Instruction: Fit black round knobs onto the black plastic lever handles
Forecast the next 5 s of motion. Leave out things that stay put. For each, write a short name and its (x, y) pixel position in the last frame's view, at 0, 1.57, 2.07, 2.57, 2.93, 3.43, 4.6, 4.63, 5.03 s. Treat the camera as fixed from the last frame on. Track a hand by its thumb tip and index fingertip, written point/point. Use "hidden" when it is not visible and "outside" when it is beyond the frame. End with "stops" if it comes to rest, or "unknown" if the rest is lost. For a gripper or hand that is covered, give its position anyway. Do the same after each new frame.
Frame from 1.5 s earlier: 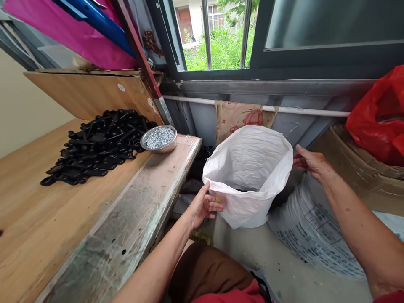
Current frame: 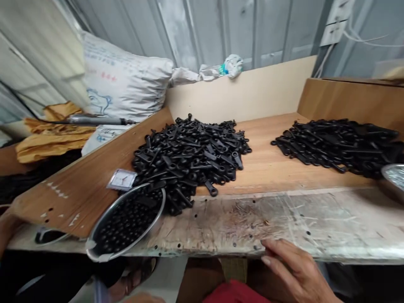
black plastic lever handle: hidden (104, 287) (82, 300) (184, 288) (191, 263) (199, 235) (200, 219) (198, 219) (187, 231)
black round knob: hidden hidden hidden hidden hidden hidden (223, 229) (219, 228) (200, 226)
right hand: (270, 261)/(259, 250) (136, 229)/(136, 229) (134, 236)/(139, 237) (128, 235)/(129, 237) (132, 229)/(133, 233) (169, 197)/(170, 196) (221, 231)/(221, 227) (219, 230)/(218, 226) (200, 230)/(199, 224)

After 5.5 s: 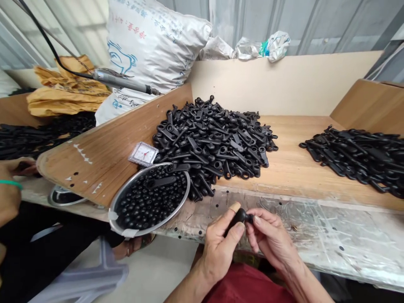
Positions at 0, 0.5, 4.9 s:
black plastic lever handle: (235, 222) (247, 226) (376, 194)
black round knob: (250, 219) (258, 223) hidden
left hand: (240, 224)/(240, 206) (247, 232)/(250, 206) unknown
right hand: (253, 218)/(248, 215) (260, 219)/(256, 223) (155, 195)/(149, 192)

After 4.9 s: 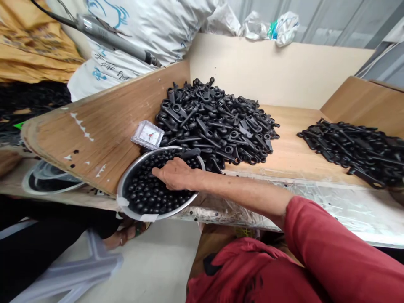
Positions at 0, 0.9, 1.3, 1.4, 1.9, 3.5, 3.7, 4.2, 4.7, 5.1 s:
black plastic lever handle: hidden (155, 161) (229, 164) (238, 179) (246, 179) (237, 239) (248, 253) (223, 255) (245, 191) (244, 184)
black round knob: hidden hidden hidden hidden hidden (250, 165) (248, 165) (262, 173) (285, 187) (298, 189)
right hand: (164, 179)/(157, 176) (162, 170)/(145, 156) (229, 181)/(218, 152) (240, 191)/(230, 172) (258, 185)/(250, 176) unknown

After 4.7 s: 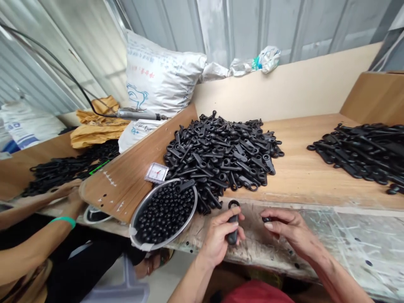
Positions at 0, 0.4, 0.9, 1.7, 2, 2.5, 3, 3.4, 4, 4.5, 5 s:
black plastic lever handle: (233, 223) (240, 213) (243, 216) (225, 223) (219, 237) (230, 231) (244, 223) (244, 225) (256, 225) (264, 227) (254, 220)
black round knob: (266, 220) (285, 222) (285, 231) (235, 225) (232, 233) (246, 224) (260, 217) (258, 219) (262, 220) (274, 221) (284, 222)
left hand: (236, 227)/(242, 209) (235, 229)/(244, 211) (239, 225)/(244, 223) (226, 224)/(230, 217) (223, 224)/(226, 220) (238, 224)/(235, 216) (248, 223)/(241, 207) (247, 227)/(241, 206) (256, 232)/(250, 209) (261, 234)/(260, 213) (257, 225)/(260, 219)
right hand: (265, 226)/(261, 219) (286, 223)/(279, 218) (285, 232)/(282, 227) (238, 227)/(232, 224) (232, 236)/(226, 233) (245, 232)/(239, 237) (262, 216)/(254, 214) (259, 218)/(252, 214) (263, 218)/(257, 218) (266, 217)/(268, 231) (284, 212)/(281, 220)

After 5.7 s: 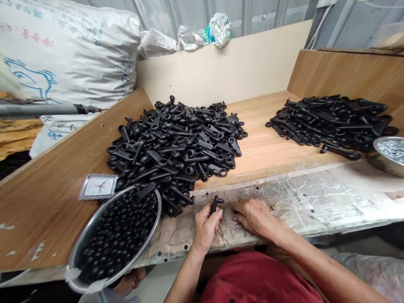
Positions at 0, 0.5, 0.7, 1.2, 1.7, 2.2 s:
black plastic lever handle: (214, 206) (226, 223) (227, 220) (232, 223) (245, 218) (248, 220)
black round knob: (248, 208) (243, 217) (245, 218) (251, 220) (264, 218) (270, 217)
left hand: (221, 210)/(222, 207) (240, 217)/(237, 206) (245, 220)/(235, 201) (248, 222)/(241, 199) (245, 222)/(245, 202) (251, 225)/(248, 201)
right hand: (238, 216)/(238, 218) (241, 221)/(238, 219) (246, 225)/(242, 215) (253, 226)/(242, 214) (262, 224)/(256, 213) (273, 216)/(261, 212)

